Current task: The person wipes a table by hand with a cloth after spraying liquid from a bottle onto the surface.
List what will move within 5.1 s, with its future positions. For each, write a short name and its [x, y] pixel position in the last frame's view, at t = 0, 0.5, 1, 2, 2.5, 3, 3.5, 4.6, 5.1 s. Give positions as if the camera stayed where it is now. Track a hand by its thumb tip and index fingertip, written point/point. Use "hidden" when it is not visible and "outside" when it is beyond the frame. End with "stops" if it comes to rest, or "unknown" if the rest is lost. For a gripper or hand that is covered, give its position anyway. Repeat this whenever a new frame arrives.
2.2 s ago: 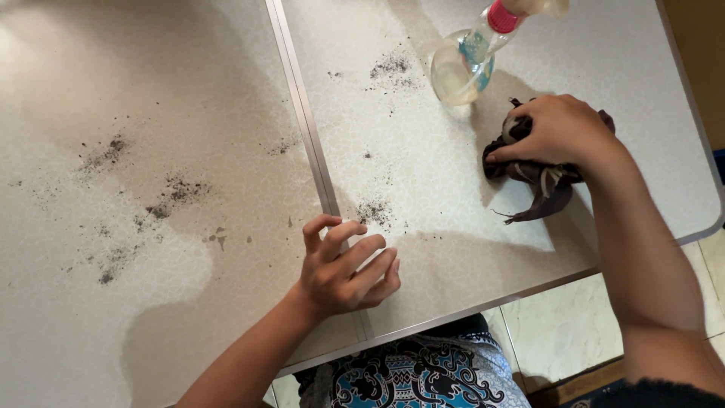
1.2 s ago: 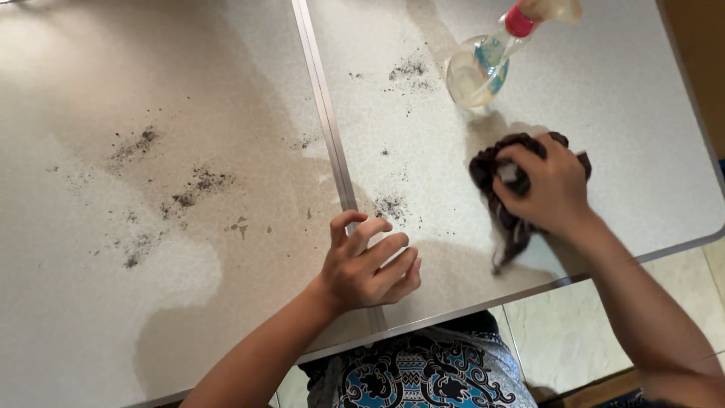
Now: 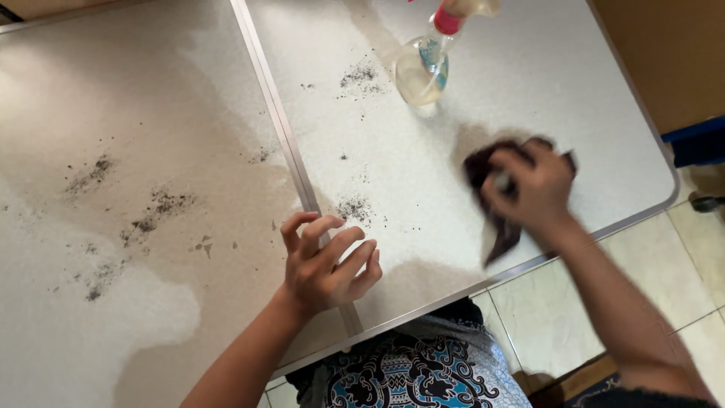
dark brown cloth: [513, 187] [554, 115] [502, 181] [502, 192] [504, 196] [499, 170] [483, 118] [461, 186] [467, 189]
left hand: [372, 248]/[369, 248] [374, 246]/[373, 244] [376, 241]/[383, 231] [370, 229]/[384, 209] [373, 237]/[387, 222] [371, 239]/[384, 228] [367, 238]/[375, 231] [367, 237]/[372, 231] [365, 231]/[368, 224]
right hand: [491, 178]/[500, 159] [532, 104]/[543, 94] [474, 170]/[489, 149] [472, 187]/[484, 165] [477, 186]/[486, 168] [472, 159]/[480, 139] [455, 120]/[459, 99] [431, 196]/[433, 175] [441, 197]/[443, 178]

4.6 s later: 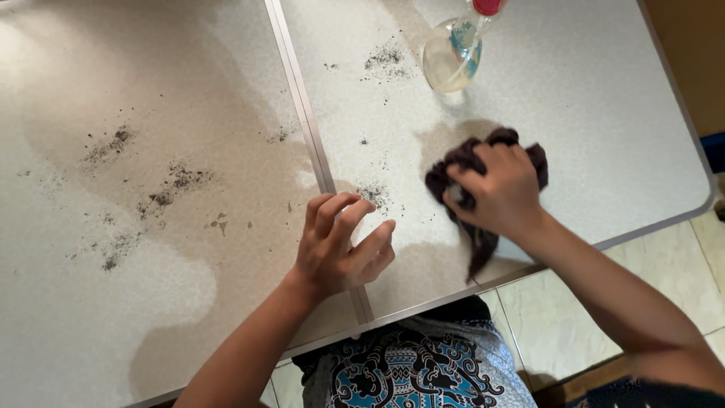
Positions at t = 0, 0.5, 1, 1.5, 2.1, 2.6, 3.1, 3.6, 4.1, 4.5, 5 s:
dark brown cloth: [481, 188] [488, 192] [573, 166] [596, 85] [507, 231] [488, 213] [475, 174] [506, 204] [514, 206] [511, 184] [510, 184]
left hand: [382, 232]/[388, 226] [381, 227]/[384, 219] [378, 225]/[383, 216] [383, 228]/[390, 218] [384, 220]/[390, 212] [385, 222]/[390, 212] [382, 222]/[385, 210] [388, 232]/[397, 214] [392, 236]/[399, 219] stops
right hand: [450, 196]/[453, 175] [460, 198]/[464, 178] [542, 162]/[559, 141] [577, 71]/[596, 53] [477, 237]/[483, 217] [458, 226]/[464, 204] [446, 182]/[452, 157] [477, 211]/[484, 191] [483, 209]/[492, 191] [479, 183]/[489, 163] [480, 184]/[488, 163]

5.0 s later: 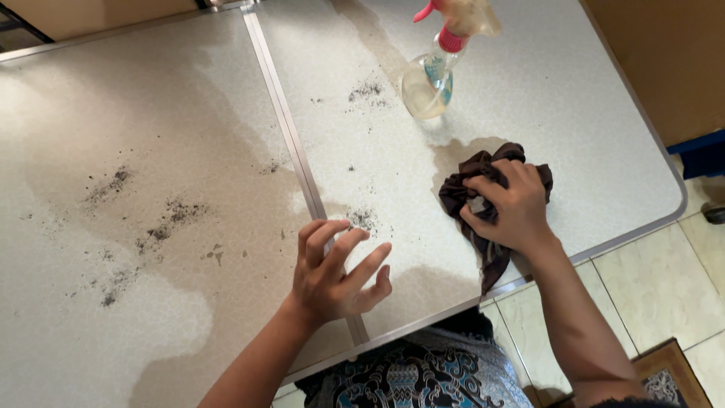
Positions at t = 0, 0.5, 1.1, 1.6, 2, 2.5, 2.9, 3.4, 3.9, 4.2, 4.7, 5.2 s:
dark brown cloth: [493, 203] [496, 210] [473, 283] [486, 209] [497, 191] [478, 256] [467, 276] [627, 89] [587, 88] [549, 123] [473, 262] [454, 289]
left hand: [381, 263]/[385, 249] [379, 261]/[379, 250] [377, 258]/[375, 250] [374, 254]/[370, 251] [375, 253]/[367, 251] [375, 254]/[367, 253] [376, 253]/[369, 249] [364, 239]/[365, 227] [362, 237]/[364, 216] [364, 234]/[367, 216] [363, 237]/[367, 224] [360, 240]/[362, 229]
right hand: [464, 204]/[470, 184] [466, 211]/[473, 192] [450, 299]/[455, 282] [458, 223]/[462, 205] [466, 195]/[476, 182] [453, 274]/[459, 256] [439, 302]/[447, 287] [616, 88]/[622, 71] [568, 86]/[581, 63] [521, 126]/[534, 105] [451, 289]/[462, 269] [424, 315]/[438, 297]

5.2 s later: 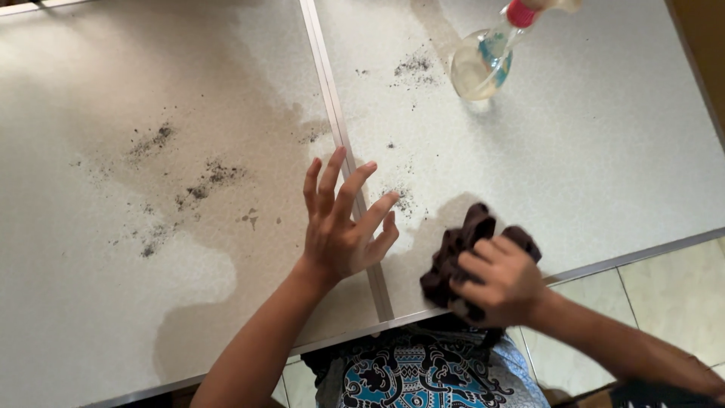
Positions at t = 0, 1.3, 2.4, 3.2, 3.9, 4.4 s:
dark brown cloth: [477, 271] [504, 240] [521, 157] [520, 159] [522, 223] [494, 199]
right hand: [444, 293]/[459, 277] [472, 247]/[489, 230] [493, 155]/[510, 141] [491, 159]/[507, 141] [486, 238]/[502, 217] [460, 210]/[465, 190]

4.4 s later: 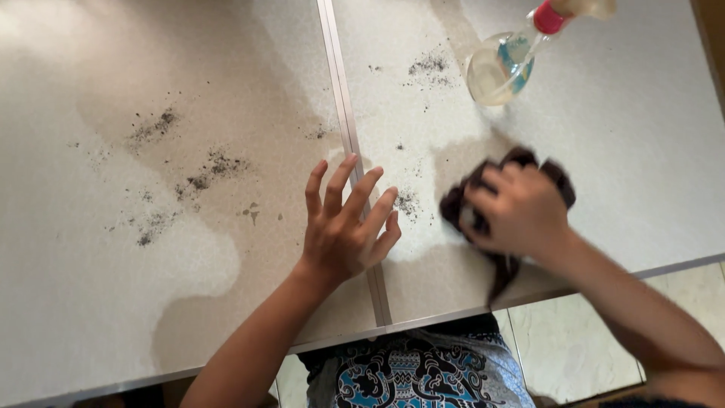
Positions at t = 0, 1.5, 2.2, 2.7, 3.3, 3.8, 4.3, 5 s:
dark brown cloth: [504, 209] [434, 279] [463, 272] [564, 193] [575, 212] [637, 72] [627, 71] [548, 209]
left hand: [390, 213]/[390, 198] [388, 243]/[385, 210] [388, 237]/[384, 213] [389, 223]/[389, 209] [391, 223]/[391, 207] [380, 208]/[383, 202] [382, 209]/[381, 202] [394, 226]/[393, 220]
right hand: [468, 218]/[475, 198] [392, 287]/[398, 257] [432, 289]/[446, 269] [532, 191]/[552, 175] [542, 220]/[564, 206] [611, 69]/[632, 41] [606, 69]/[620, 49] [516, 205]/[536, 192]

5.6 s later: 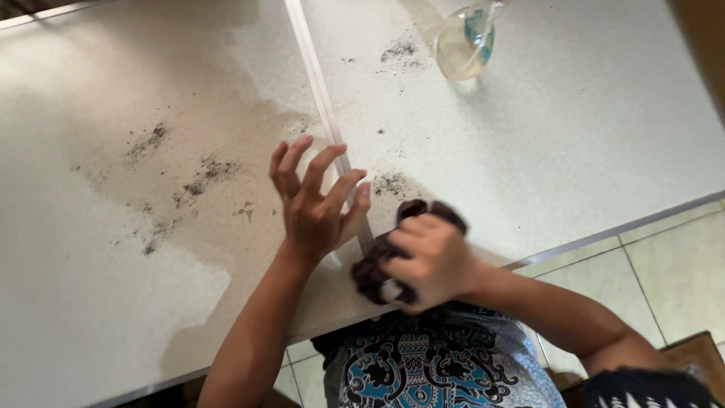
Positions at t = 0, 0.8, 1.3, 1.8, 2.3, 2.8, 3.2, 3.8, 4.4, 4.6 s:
dark brown cloth: [408, 254] [559, 174] [612, 153] [527, 192] [515, 186] [506, 183] [495, 127] [500, 160] [536, 215] [469, 231]
left hand: [362, 182]/[357, 181] [369, 182]/[364, 183] [369, 182]/[365, 180] [373, 193]/[372, 181] [376, 197]/[376, 186] [374, 192]/[371, 185] [364, 183]/[363, 174] stops
right hand: [385, 277]/[397, 261] [533, 166]/[544, 147] [578, 132]/[606, 123] [499, 177]/[512, 158] [487, 176]/[498, 154] [473, 175]/[489, 154] [458, 116]/[479, 103] [463, 163]/[482, 142] [490, 205]/[514, 188] [434, 231]/[457, 206]

